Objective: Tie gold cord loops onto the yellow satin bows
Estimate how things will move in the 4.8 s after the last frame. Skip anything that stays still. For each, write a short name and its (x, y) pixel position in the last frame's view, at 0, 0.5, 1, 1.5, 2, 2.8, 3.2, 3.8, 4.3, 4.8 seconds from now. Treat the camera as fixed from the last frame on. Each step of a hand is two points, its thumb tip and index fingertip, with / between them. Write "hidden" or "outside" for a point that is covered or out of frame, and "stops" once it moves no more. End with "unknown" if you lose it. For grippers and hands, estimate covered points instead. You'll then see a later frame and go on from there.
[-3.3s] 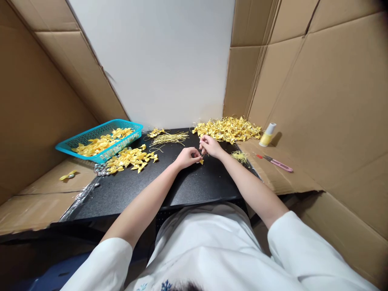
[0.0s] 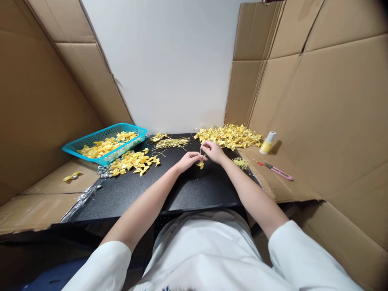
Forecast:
yellow satin bow: (201, 165) (197, 161) (194, 157) (194, 159) (194, 158) (195, 158) (198, 158) stops
left hand: (204, 158)/(202, 163) (201, 152)/(198, 160) (196, 149)/(197, 155) (196, 154)/(198, 156) (196, 151)/(197, 154) (197, 153)/(198, 155) (198, 155)/(200, 156) (194, 156)/(197, 153) (194, 151)/(196, 150) (203, 153)/(203, 152)
right hand: (201, 147)/(202, 150) (207, 150)/(205, 148) (196, 153)/(197, 154) (196, 154)/(194, 153) (196, 151)/(196, 151) (195, 154)/(194, 155) (203, 151)/(206, 155) (204, 148)/(210, 153) (205, 146)/(205, 150) (206, 142)/(207, 148)

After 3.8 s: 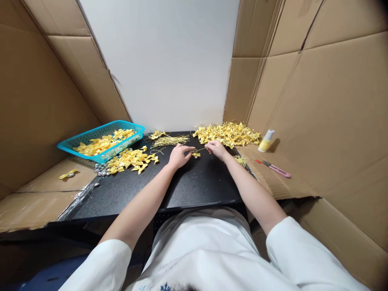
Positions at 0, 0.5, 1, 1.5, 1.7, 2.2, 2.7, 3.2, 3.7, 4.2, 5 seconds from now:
left hand: (193, 154)/(196, 151) (193, 148)/(195, 148) (202, 151)/(202, 150) (199, 153)/(200, 151) (199, 154)/(199, 151) (199, 154)/(199, 151) (200, 153)/(199, 150) (197, 152)/(198, 153) stops
right hand: (203, 146)/(209, 151) (204, 144)/(204, 148) (205, 140)/(206, 145) (211, 140)/(211, 145) (215, 140)/(214, 145) (216, 145)/(217, 148) (200, 152)/(199, 155) (198, 152)/(198, 155) (199, 150)/(198, 153) stops

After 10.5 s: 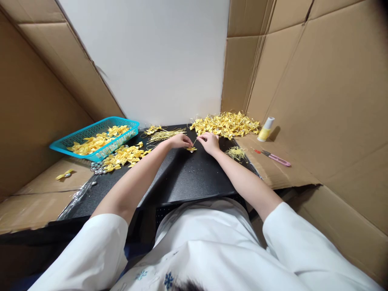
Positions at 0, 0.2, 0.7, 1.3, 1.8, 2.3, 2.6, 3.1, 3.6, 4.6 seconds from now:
left hand: (190, 147)/(192, 147) (192, 149)/(193, 148) (191, 150)/(190, 150) (192, 149)/(193, 149) (191, 149)/(191, 149) (195, 149)/(195, 149) (192, 150)/(192, 149) (192, 151)/(191, 151) (192, 149)/(191, 149) (190, 155)/(190, 157)
right hand: (197, 138)/(196, 140) (197, 138)/(196, 140) (201, 137)/(200, 139) (200, 137)/(199, 139) (202, 136)/(201, 137) (201, 135)/(200, 137) (202, 135)/(201, 137) (203, 135)/(202, 137) (205, 135)/(204, 137) (206, 136)/(204, 130)

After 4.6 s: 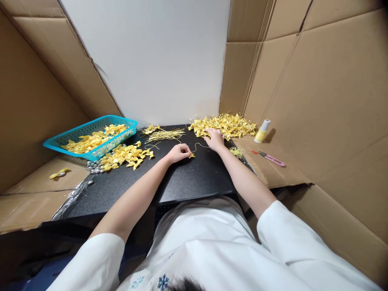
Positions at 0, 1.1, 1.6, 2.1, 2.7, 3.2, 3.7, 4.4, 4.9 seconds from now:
pink thread snips: (272, 158) (244, 140) (202, 152) (201, 151) (201, 151) (201, 151) (201, 151) (217, 138) (267, 154)
left hand: (189, 155)/(188, 157) (192, 153)/(194, 153) (195, 155)/(195, 151) (195, 156)/(195, 150) (195, 156)/(195, 150) (195, 156)/(195, 150) (195, 156)/(195, 150) (192, 147)/(193, 146) (185, 151)/(180, 154)
right hand: (205, 136)/(202, 131) (252, 143)/(248, 141) (202, 151)/(207, 156) (201, 151)/(206, 155) unknown

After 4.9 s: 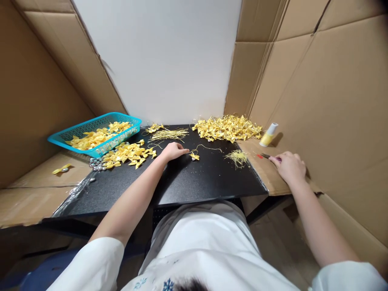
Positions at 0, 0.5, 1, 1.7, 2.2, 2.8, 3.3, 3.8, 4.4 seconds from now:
yellow satin bow: (195, 156) (195, 156) (203, 162) (193, 206) (202, 213) (200, 216) (201, 216) (200, 215) (201, 209)
left hand: (189, 151)/(183, 155) (188, 152)/(191, 150) (189, 146)/(184, 153) (188, 209)/(188, 217) (195, 218)/(192, 223) (197, 221)/(193, 223) (195, 219)/(195, 222) (193, 214)/(195, 223) (195, 214)/(195, 215)
right hand: (270, 158)/(274, 161) (198, 160)/(198, 154) (205, 163)/(206, 162) (199, 215)/(202, 213) (203, 210)/(206, 220) (201, 215)/(205, 225) (202, 217)/(207, 224) (202, 216)/(211, 228) (205, 212)/(207, 223)

